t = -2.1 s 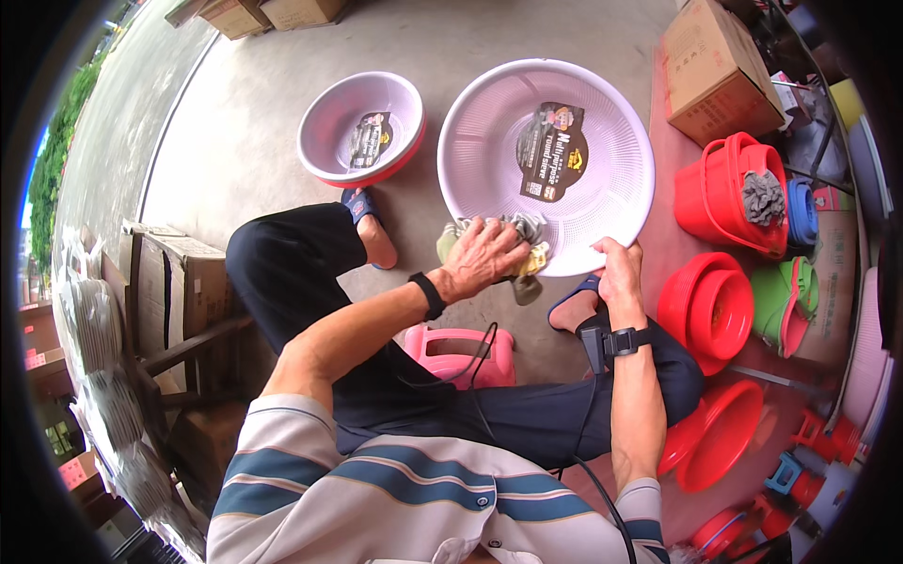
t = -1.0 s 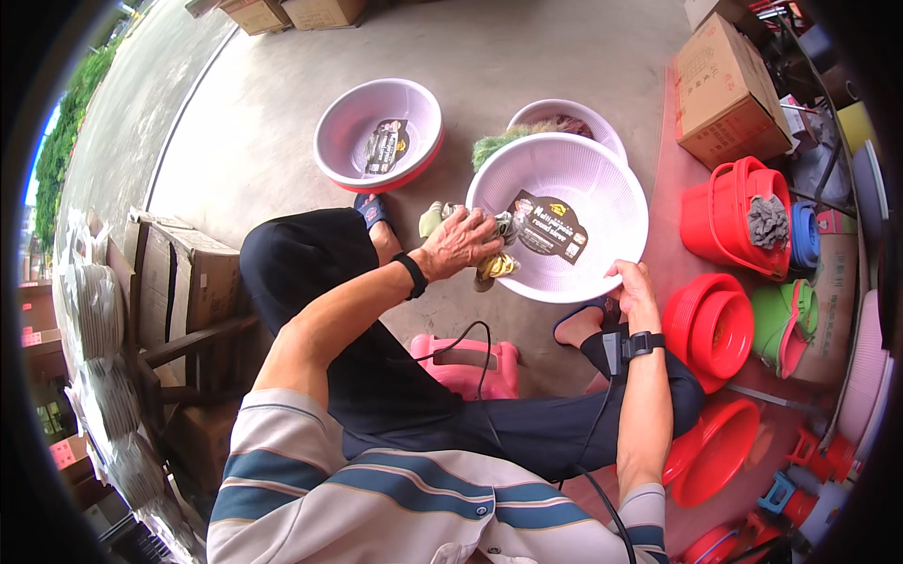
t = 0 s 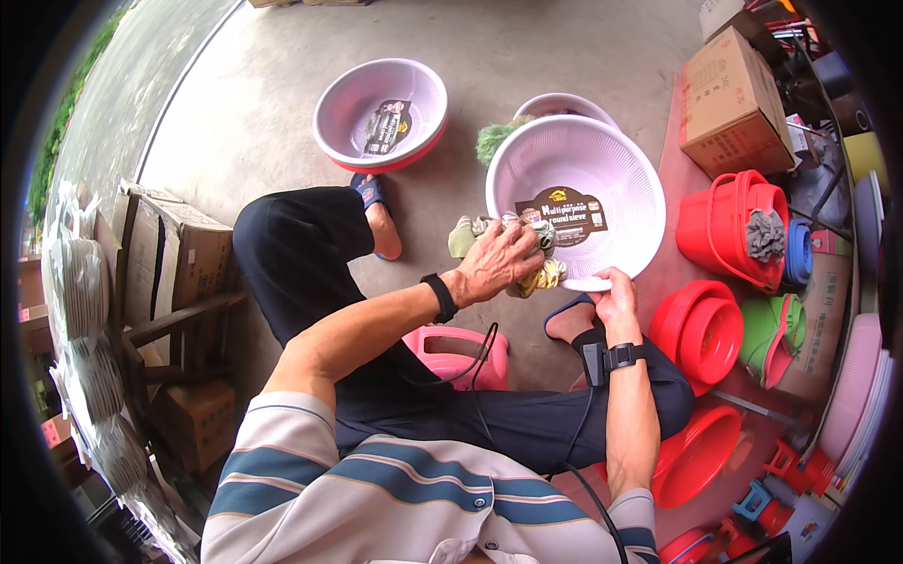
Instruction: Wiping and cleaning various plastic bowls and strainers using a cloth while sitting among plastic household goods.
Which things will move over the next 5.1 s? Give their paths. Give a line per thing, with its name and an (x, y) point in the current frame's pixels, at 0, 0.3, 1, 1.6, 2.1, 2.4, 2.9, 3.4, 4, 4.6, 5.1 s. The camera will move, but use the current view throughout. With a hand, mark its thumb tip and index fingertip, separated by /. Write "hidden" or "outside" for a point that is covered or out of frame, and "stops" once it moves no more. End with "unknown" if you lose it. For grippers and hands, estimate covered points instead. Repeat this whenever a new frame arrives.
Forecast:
lilac plastic sieve with a dark label: (574, 203) (581, 200) (562, 204) (521, 226) (560, 198) (598, 181) (619, 210) (598, 199) (578, 174) (604, 201) (597, 193)
green and yellow patterned cloth: (514, 254) (476, 196) (464, 202) (453, 156) (466, 151) (509, 148) (530, 193) (500, 180) (475, 174) (497, 232) (577, 213)
left hand: (515, 266)/(539, 254) (469, 210)/(476, 192) (477, 196)/(471, 181) (462, 160)/(456, 140) (482, 155)/(490, 131) (510, 166)/(505, 145) (513, 212)/(528, 186) (496, 202)/(501, 179) (474, 186)/(470, 168) (487, 240)/(491, 222) (574, 250)/(589, 206)
right hand: (602, 271)/(601, 269) (605, 268)/(605, 261) (596, 281)/(593, 271) (586, 282)/(587, 278) (632, 242)/(664, 215) (660, 235)/(674, 238) (673, 262)/(672, 250) (657, 250)/(651, 240) (656, 234)/(652, 224) (672, 232)/(659, 210) (666, 221)/(654, 199)

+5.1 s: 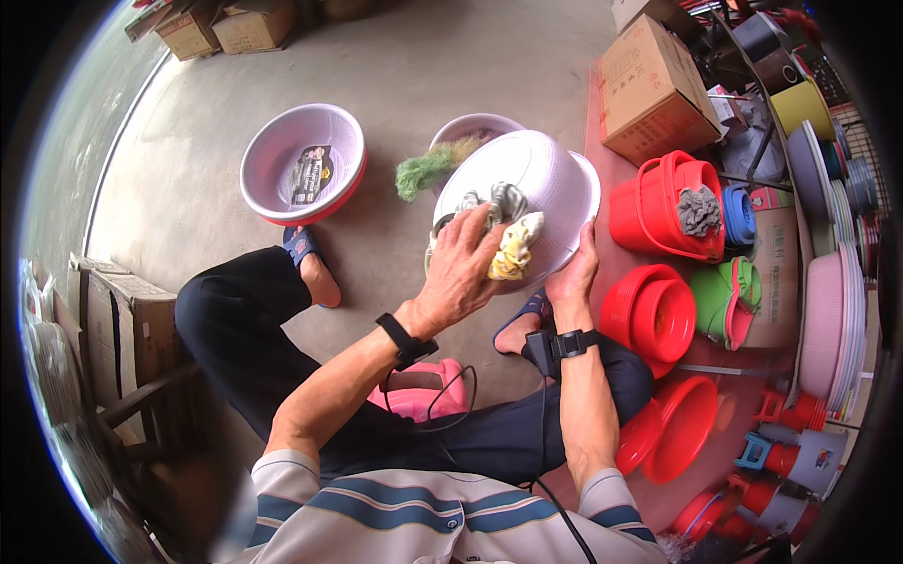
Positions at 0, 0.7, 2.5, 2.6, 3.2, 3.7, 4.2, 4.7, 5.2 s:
lilac plastic sieve with a dark label: (516, 209) (510, 201) (488, 236) (487, 238) (496, 238) (534, 191) (524, 188) (520, 192) (518, 194)
green and yellow patterned cloth: (497, 235) (449, 211) (484, 237) (486, 235) (492, 242) (476, 290) (499, 319) (470, 299) (507, 329)
left hand: (500, 271)/(506, 226) (453, 220)/(440, 185) (517, 273)/(519, 261) (518, 270)/(520, 260) (522, 274)/(524, 258) (482, 309)/(486, 295) (502, 313)/(503, 298) (473, 312)/(478, 285) (514, 322)/(528, 281)
right hand: (589, 222)/(575, 203) (604, 212)/(567, 188) (594, 225)/(531, 212) (594, 223)/(532, 210) (585, 209)/(544, 193) (608, 215)/(588, 191) (605, 224)/(579, 199) (605, 224)/(580, 197) (605, 229)/(576, 204)

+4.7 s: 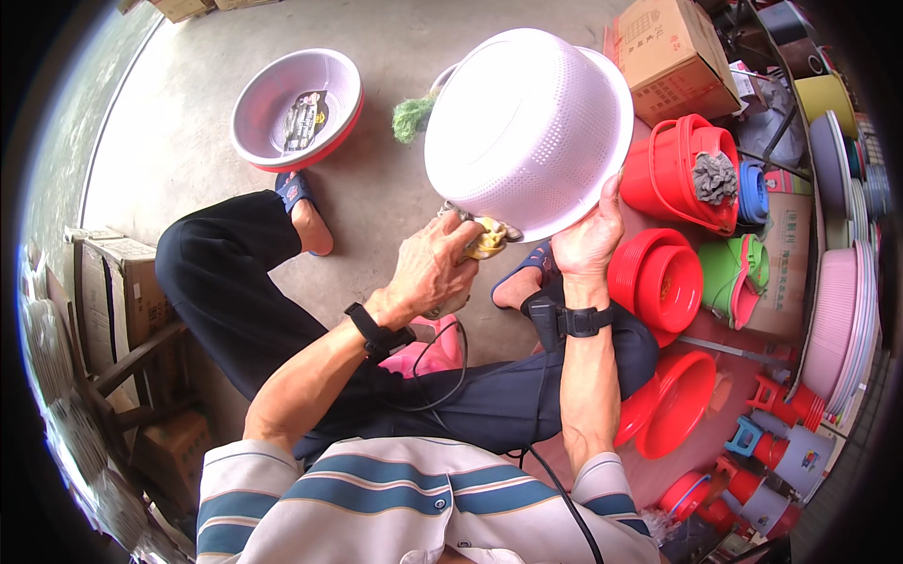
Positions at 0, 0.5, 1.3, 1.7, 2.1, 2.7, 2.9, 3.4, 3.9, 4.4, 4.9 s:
lilac plastic sieve with a dark label: (528, 134) (526, 136) (533, 143) (529, 146) (545, 145) (511, 164) (512, 158) (532, 150) (513, 152) (518, 169) (523, 167)
green and yellow patterned cloth: (468, 247) (506, 281) (423, 244) (419, 234) (426, 227) (414, 244) (422, 237) (465, 257) (442, 246) (399, 205) (428, 225)
left hand: (471, 261)/(478, 232) (514, 274)/(533, 230) (432, 242)/(450, 219) (413, 208)/(417, 180) (425, 196)/(434, 195) (424, 214)/(431, 213) (431, 206)/(438, 205) (470, 224)/(474, 232) (451, 217)/(454, 215) (414, 184)/(418, 181) (431, 196)/(437, 200)
right hand: (620, 176)/(593, 145) (619, 181)/(589, 152) (641, 188)/(611, 157) (639, 194)/(613, 168) (649, 200)/(627, 173) (626, 189)/(598, 169) (634, 194)/(604, 174) (610, 207)/(583, 187) (603, 201)/(573, 184) stops

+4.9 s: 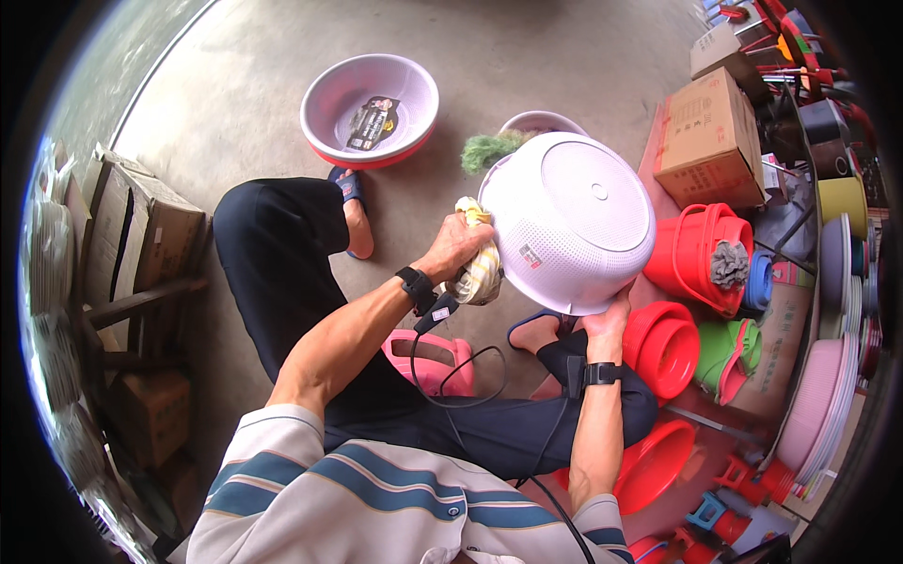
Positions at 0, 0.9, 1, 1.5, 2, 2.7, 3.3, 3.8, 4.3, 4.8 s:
lilac plastic sieve with a dark label: (567, 223) (571, 225) (575, 224) (582, 223) (577, 238) (585, 235) (575, 238) (571, 234) stops
green and yellow patterned cloth: (476, 257) (480, 269) (477, 255) (530, 235) (490, 268) (489, 221) (512, 242) (497, 238) (474, 229) (489, 240)
left hand: (486, 231)/(488, 235) (493, 236)/(489, 234) (489, 214)/(481, 213) (548, 266)/(548, 229) (486, 259)/(494, 245) (464, 190)/(496, 187) (494, 233)/(475, 201) (490, 230)/(486, 201) (457, 216)/(455, 202) (489, 226)/(474, 200)
right hand: (632, 270)/(607, 253) (640, 271)/(619, 252) (641, 277)/(621, 257) (635, 282)/(618, 258) (637, 290)/(619, 265) (639, 286)/(622, 262) (631, 284)/(612, 263) (630, 280)/(612, 258) stops

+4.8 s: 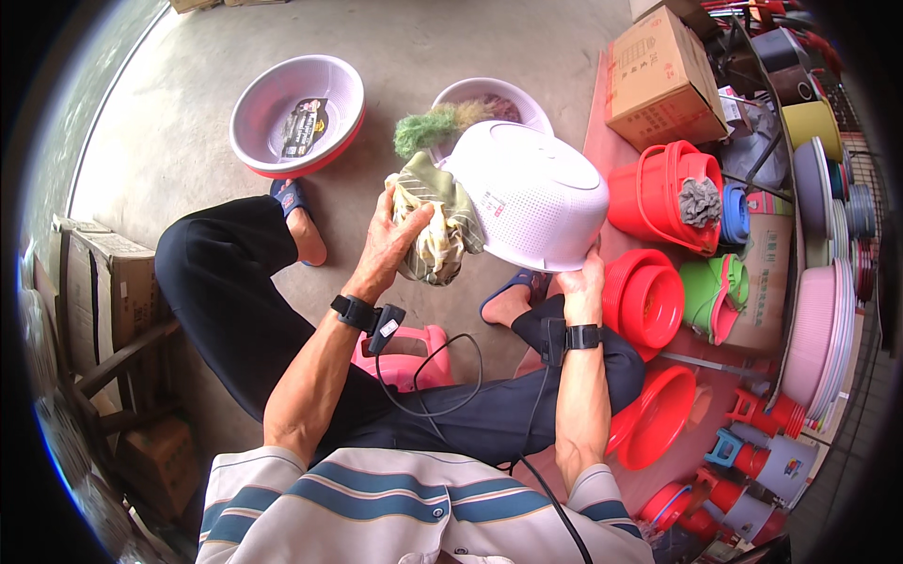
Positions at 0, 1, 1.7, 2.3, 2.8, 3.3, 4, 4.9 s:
lilac plastic sieve with a dark label: (526, 195) (519, 200) (523, 196) (528, 185) (536, 182) (556, 201) (565, 195) (502, 192)
green and yellow patterned cloth: (433, 221) (428, 226) (415, 225) (440, 257) (444, 252) (487, 261) (470, 265) (384, 206)
left hand: (429, 208)/(412, 184) (444, 235)/(418, 203) (414, 214)/(405, 199) (444, 235)/(449, 226) (452, 239)/(457, 229) (473, 293)/(492, 262) (457, 288)/(487, 270) (382, 229)/(405, 218)
right hand: (591, 232)/(579, 215) (588, 237)/(566, 218) (594, 234)/(577, 219) (584, 239)/(560, 224) (547, 243)/(547, 232) (558, 240)/(552, 223) (557, 246)/(556, 228) (542, 236)/(552, 217)

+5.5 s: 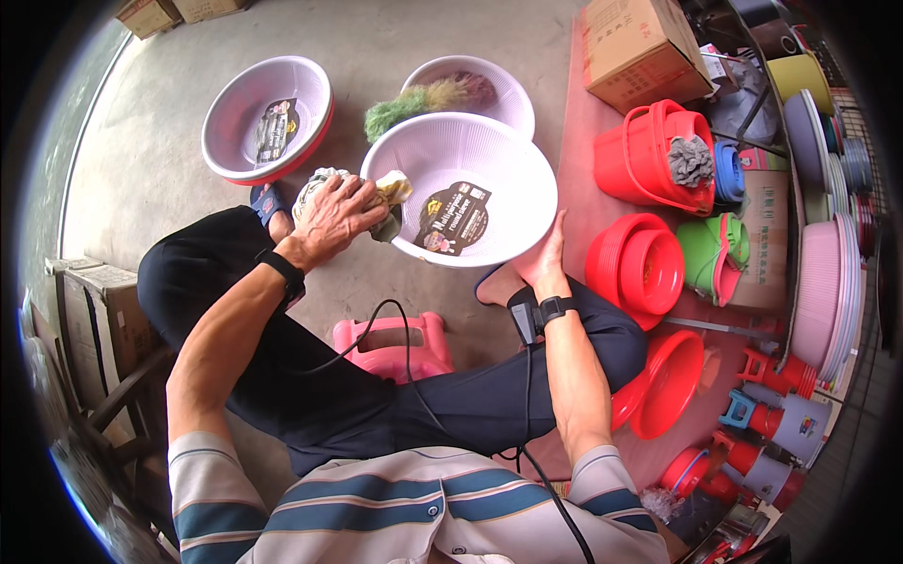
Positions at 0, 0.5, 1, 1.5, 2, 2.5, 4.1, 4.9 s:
lilac plastic sieve with a dark label: (460, 190) (456, 185) (463, 163) (463, 154) (467, 148) stops
green and yellow patterned cloth: (358, 202) (350, 197) (336, 174) (337, 184) (334, 179) (327, 167) (332, 160) (335, 158)
left hand: (362, 221)/(381, 209) (348, 212)/(371, 199) (325, 197)/(329, 160) (343, 166)/(348, 152) (341, 161)/(350, 151) (335, 145)/(341, 137) (339, 143)/(344, 128) (340, 140)/(343, 130)
right hand: (558, 204)/(521, 196) (535, 209)/(510, 206) (524, 230)/(520, 203) (528, 233)/(521, 204) (523, 231)/(520, 204) (512, 234)/(515, 207) stops

